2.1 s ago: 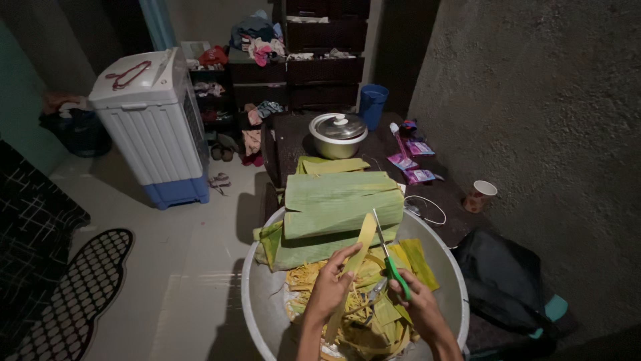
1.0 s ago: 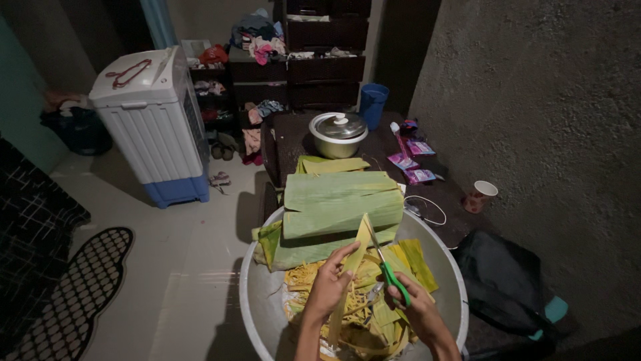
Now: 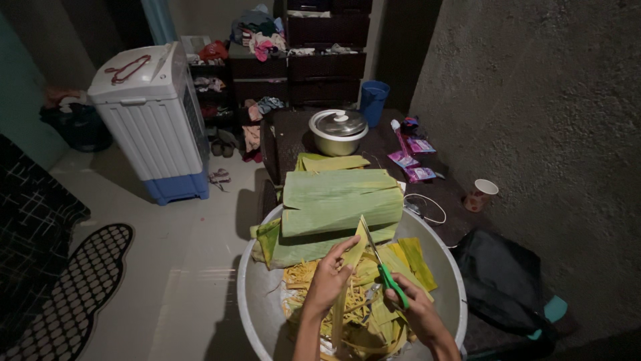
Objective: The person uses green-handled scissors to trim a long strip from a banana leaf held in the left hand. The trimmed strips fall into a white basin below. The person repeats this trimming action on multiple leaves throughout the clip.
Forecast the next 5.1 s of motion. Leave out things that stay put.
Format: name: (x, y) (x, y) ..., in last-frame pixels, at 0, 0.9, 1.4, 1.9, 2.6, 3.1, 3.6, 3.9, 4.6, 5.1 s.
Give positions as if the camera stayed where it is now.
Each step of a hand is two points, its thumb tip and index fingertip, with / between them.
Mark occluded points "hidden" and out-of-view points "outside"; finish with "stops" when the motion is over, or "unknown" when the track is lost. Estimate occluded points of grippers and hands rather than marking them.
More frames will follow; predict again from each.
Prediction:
left hand: (352, 269)/(360, 238) (350, 264)/(356, 234) (352, 258)/(356, 235) (353, 258)/(356, 240) (352, 254)/(355, 245) (347, 256)/(352, 245) (346, 257)/(350, 243) stops
right hand: (388, 289)/(382, 283) (387, 292)/(382, 290) (386, 294)/(380, 292) (384, 296)/(378, 293) (383, 296)/(378, 292) (383, 292)/(377, 286) (377, 298)/(374, 291) stops

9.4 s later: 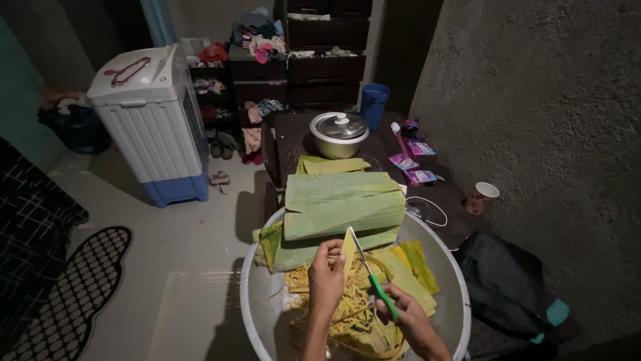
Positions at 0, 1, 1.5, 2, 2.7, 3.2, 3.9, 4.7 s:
left hand: (344, 254)/(341, 243) (341, 252)/(336, 241) (339, 252)/(334, 241) (348, 258)/(346, 258) stops

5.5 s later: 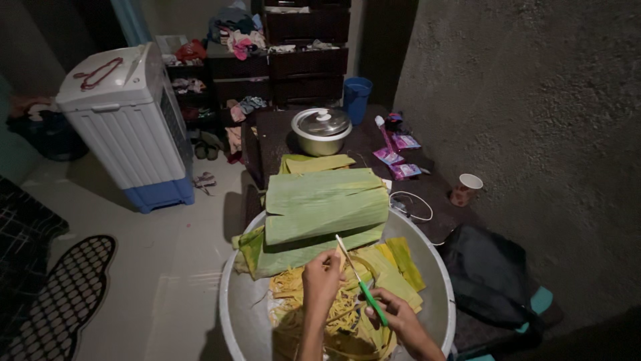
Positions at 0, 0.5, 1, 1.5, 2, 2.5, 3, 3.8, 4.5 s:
green-handled scissors: (362, 283) (363, 272) (359, 271) (362, 272) (366, 270) (366, 272) (370, 277) (373, 275) (368, 283)
pale yellow-green leaf strip: (340, 258) (343, 248) (338, 244) (339, 245) (344, 248) (345, 248) (347, 251) (350, 247) (345, 254)
right hand: (368, 305)/(363, 301) (370, 297)/(365, 291) (366, 296)/(363, 290) (370, 296)/(365, 294) (373, 294)/(366, 290) (373, 295)/(368, 294) (378, 299)/(371, 296) (382, 300)/(370, 294) (377, 306)/(370, 303)

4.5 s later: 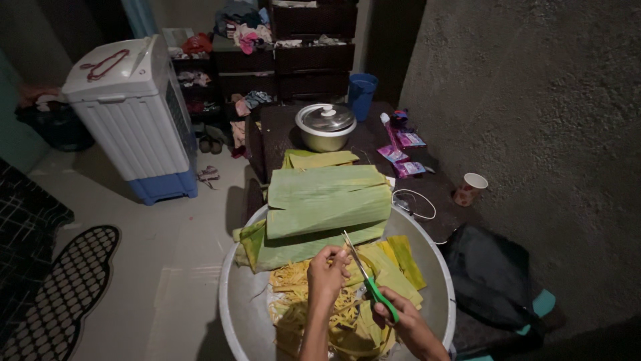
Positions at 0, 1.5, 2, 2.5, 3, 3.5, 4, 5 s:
green-handled scissors: (368, 280) (358, 286) (355, 293) (388, 296) (393, 292) (374, 272) (358, 262) (358, 268)
orange-yellow leaf strip: hidden hidden hidden (356, 314) (357, 277) (331, 249) (327, 272) (330, 281)
left hand: (344, 252)/(346, 255) (337, 261)/(339, 263) (332, 260)/(332, 261) (353, 316)/(352, 308) (357, 300)/(360, 293) (331, 250)/(332, 241) (330, 247)/(334, 253) (334, 253)/(338, 255)
right hand: (376, 303)/(369, 300) (367, 312)/(361, 307) (363, 320)/(358, 309) (389, 313)/(387, 317) (394, 311)/(391, 312) (378, 295)/(376, 294) (362, 288)/(358, 280) (362, 293)/(359, 291)

